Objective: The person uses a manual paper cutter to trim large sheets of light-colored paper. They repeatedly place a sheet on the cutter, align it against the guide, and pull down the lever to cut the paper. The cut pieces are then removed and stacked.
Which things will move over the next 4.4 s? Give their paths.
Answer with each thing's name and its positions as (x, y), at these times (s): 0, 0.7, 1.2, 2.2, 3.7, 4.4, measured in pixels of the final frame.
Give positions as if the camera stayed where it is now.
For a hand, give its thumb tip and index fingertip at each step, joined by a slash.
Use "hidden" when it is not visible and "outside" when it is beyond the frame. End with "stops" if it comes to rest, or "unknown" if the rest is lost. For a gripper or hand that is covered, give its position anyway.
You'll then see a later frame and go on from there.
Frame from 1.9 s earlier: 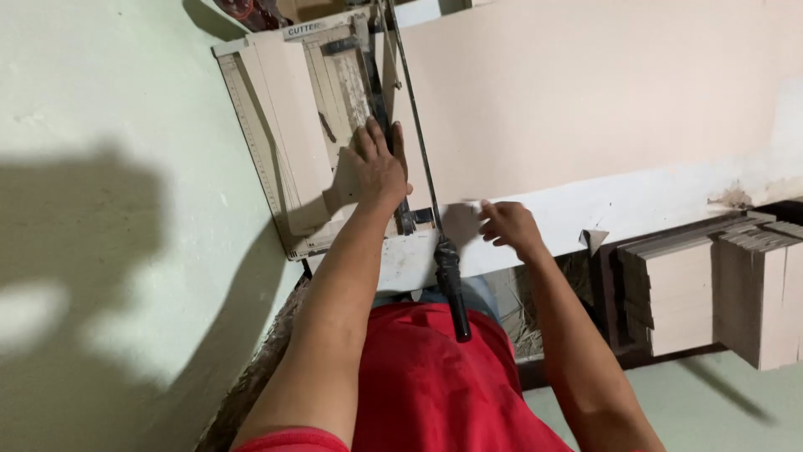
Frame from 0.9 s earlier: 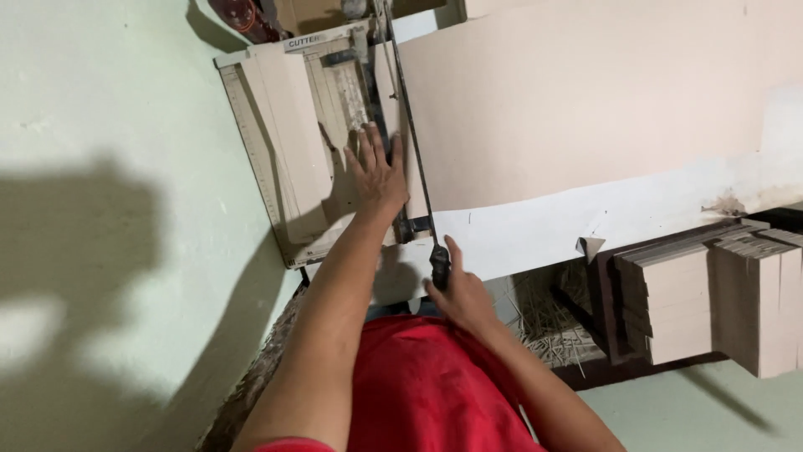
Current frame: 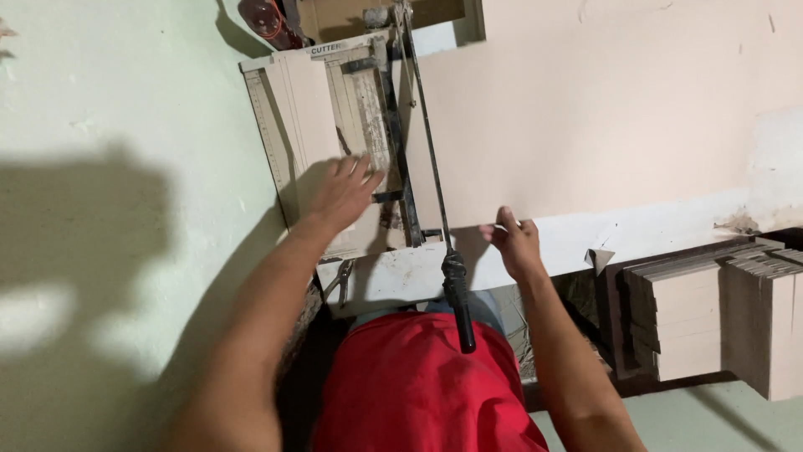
large beige paper sheet: (580, 128) (585, 119) (585, 119) (566, 113) (583, 118) (551, 122)
beige paper strip: hidden hidden (420, 138) (316, 139) hidden hidden
left hand: (368, 196)/(380, 174) (417, 199)/(407, 140) (426, 201)/(430, 164) (427, 197)/(407, 136) (341, 214)/(345, 218) (424, 192)/(408, 139)
right hand: (507, 210)/(503, 218) (434, 288)/(452, 248) (452, 284)/(471, 239) (511, 196)/(506, 208) (548, 187)/(550, 199) (511, 209)/(509, 215)

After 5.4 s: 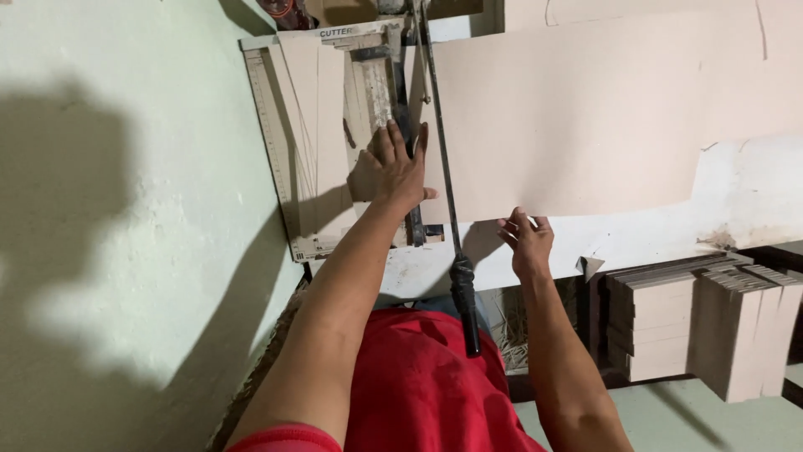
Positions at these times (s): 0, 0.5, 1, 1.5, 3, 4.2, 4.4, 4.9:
large beige paper sheet: (558, 123) (573, 127) (573, 127) (573, 127) (692, 152) (574, 147) (567, 127) (572, 120)
beige paper strip: hidden hidden (429, 135) (425, 149) (328, 128) (337, 122) stops
left hand: (438, 193)/(423, 128) (424, 191)/(419, 129) (424, 194)/(420, 131) (435, 211)/(432, 213) (342, 163)/(296, 127) (365, 156)/(329, 119) (409, 168)/(396, 127) (427, 185)/(418, 125)
right hand: (519, 208)/(520, 211) (489, 232)/(487, 240) (447, 280)/(461, 245) (479, 296)/(483, 256) (793, 60)/outside (523, 223)/(520, 233) (517, 208)/(513, 216) (499, 218)/(495, 230)

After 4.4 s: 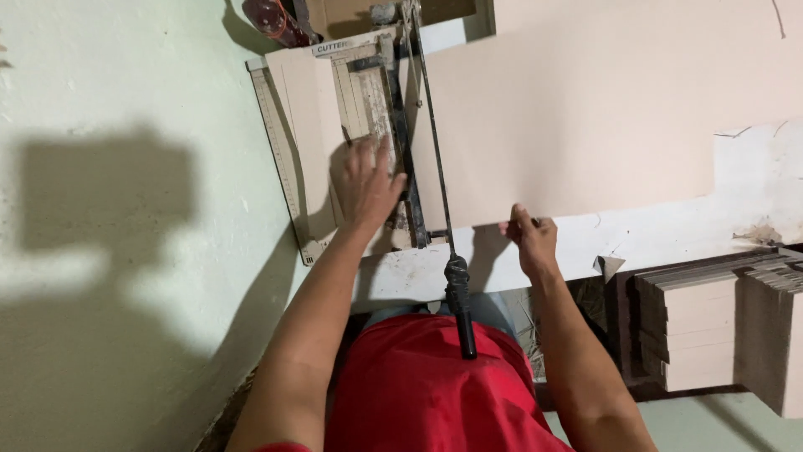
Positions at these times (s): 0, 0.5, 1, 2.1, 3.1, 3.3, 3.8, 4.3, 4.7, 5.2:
cutter blade lever with black handle: (447, 211) (447, 211) (443, 194) (449, 206) (450, 207) (444, 196) (448, 208) stops
large beige paper sheet: (562, 123) (565, 116) (565, 116) (573, 130) (543, 115) (543, 115) (543, 115) (556, 124) (573, 142) (555, 117)
beige paper strip: hidden hidden (423, 136) (326, 139) (325, 141) (325, 141) (325, 141) hidden hidden hidden
beige paper strip: hidden hidden hidden hidden hidden hidden (424, 132) (328, 143) (328, 139) (321, 135)
left hand: (401, 174)/(386, 134) (425, 190)/(413, 131) (424, 190)/(414, 131) (350, 195)/(352, 190) (425, 194)/(413, 134) (424, 198)/(416, 136) (428, 197)/(437, 159) (336, 204)/(345, 202) (338, 194)/(343, 187) (400, 182)/(400, 142)
right hand: (517, 208)/(516, 217) (499, 219)/(496, 231) (447, 282)/(457, 245) (572, 208)/(573, 221) (437, 293)/(471, 241) (445, 301)/(464, 256) (457, 299)/(480, 249) (534, 211)/(538, 216) (542, 224)/(548, 230) (509, 203)/(509, 206)

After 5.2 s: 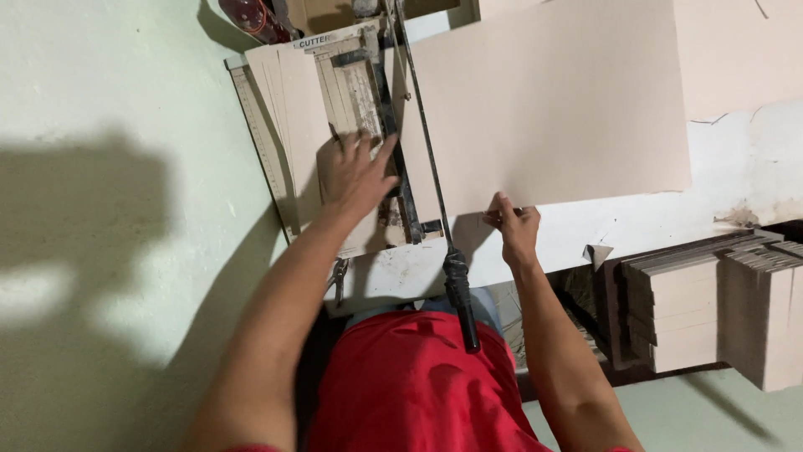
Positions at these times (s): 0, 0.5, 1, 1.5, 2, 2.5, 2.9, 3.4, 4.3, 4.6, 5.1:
cutter blade lever with black handle: (442, 206) (442, 206) (434, 187) (438, 208) stops
large beige paper sheet: (542, 110) (527, 110) (527, 110) (527, 110) (527, 110) (521, 128) (521, 135) (505, 128) (522, 128) (522, 128) (522, 149)
beige paper strip: hidden hidden (414, 130) (407, 165) (307, 142) (306, 137) (306, 137) (306, 137) (306, 137) (306, 137) hidden
beige paper strip: hidden hidden hidden hidden hidden hidden hidden hidden (415, 139) (385, 155) (308, 139)
left hand: (391, 180)/(390, 140) (414, 185)/(403, 125) (415, 188)/(403, 127) (426, 225)/(419, 233) (316, 201)/(321, 201) (381, 190)/(385, 171) (406, 178)/(403, 139) (414, 199)/(402, 138) (392, 155)/(403, 145) (402, 222)/(397, 229) (342, 202)/(356, 188)
right hand: (500, 197)/(500, 200) (474, 227)/(474, 224) (443, 277)/(454, 240) (444, 252)/(441, 222) (476, 220)/(474, 215) (482, 212)/(474, 225) (481, 220)/(474, 229) (464, 223)/(463, 243) (441, 308)/(472, 253) (498, 248)/(494, 242) (523, 222)/(523, 235)

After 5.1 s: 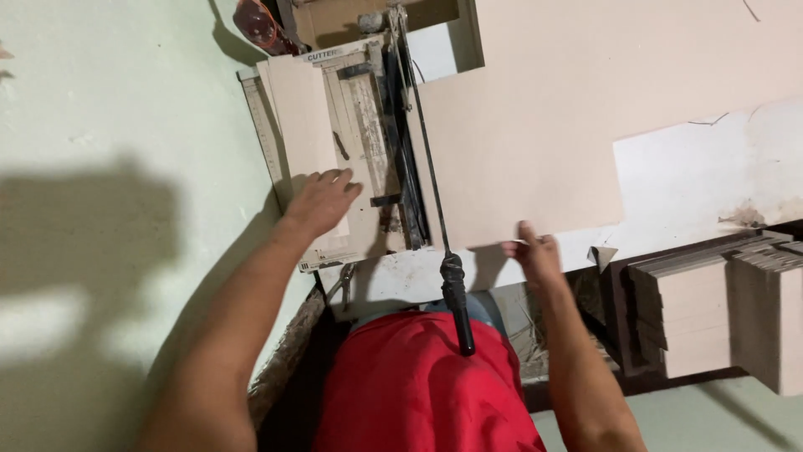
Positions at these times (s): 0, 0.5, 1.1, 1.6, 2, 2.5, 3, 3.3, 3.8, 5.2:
large beige paper sheet: (517, 148) (499, 126) (504, 121) (504, 121) (504, 121) (490, 130) (489, 128) (489, 128) (489, 128) (471, 127)
beige paper strip: hidden hidden (412, 136) (412, 136) (351, 150) (317, 137) (317, 137) (317, 137) (317, 137) hidden
beige paper strip: hidden hidden hidden hidden hidden hidden hidden hidden (412, 140) (310, 140)
left hand: (345, 205)/(358, 190) (418, 199)/(404, 139) (415, 199)/(404, 138) (420, 199)/(412, 154) (379, 225)/(376, 232) (386, 198)/(392, 167) (412, 199)/(401, 145) (416, 202)/(404, 143) (430, 200)/(426, 190) (415, 184)/(398, 127)
right hand: (523, 221)/(523, 234) (492, 206)/(487, 219) (438, 275)/(449, 245) (431, 288)/(462, 244) (517, 210)/(536, 212) (504, 209)/(504, 216) (463, 230)/(469, 236) (440, 288)/(452, 248) (454, 294)/(475, 250) (500, 201)/(490, 214)

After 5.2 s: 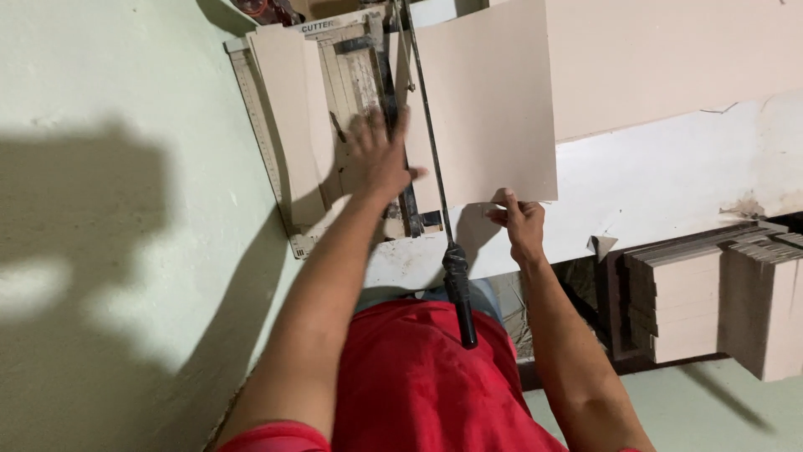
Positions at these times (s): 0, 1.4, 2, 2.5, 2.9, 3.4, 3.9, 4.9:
cutter blade lever with black handle: (443, 200) (443, 200) (443, 200) (443, 200) (437, 184) (445, 195) stops
large beige paper sheet: (477, 110) (491, 102) (471, 125) (465, 106) (478, 103) (478, 103) (480, 117) (451, 117)
beige paper strip: hidden (413, 128) (310, 122) (310, 122) (310, 122) (310, 122) hidden hidden
beige paper strip: hidden hidden hidden hidden (413, 113) (415, 116) (310, 130) (319, 118)
left hand: (417, 169)/(400, 109) (414, 164)/(425, 162) (363, 183)/(366, 164) (418, 187)/(403, 121) (416, 184)/(407, 121) (410, 156)/(424, 154) (310, 194)/(313, 195) (415, 177)/(400, 119)
right hand: (505, 189)/(492, 202) (485, 252)/(495, 211) (532, 194)/(543, 171) (513, 188)/(528, 160) (442, 274)/(453, 235) (471, 252)/(476, 228) (537, 194)/(546, 162) (451, 257)/(477, 210)

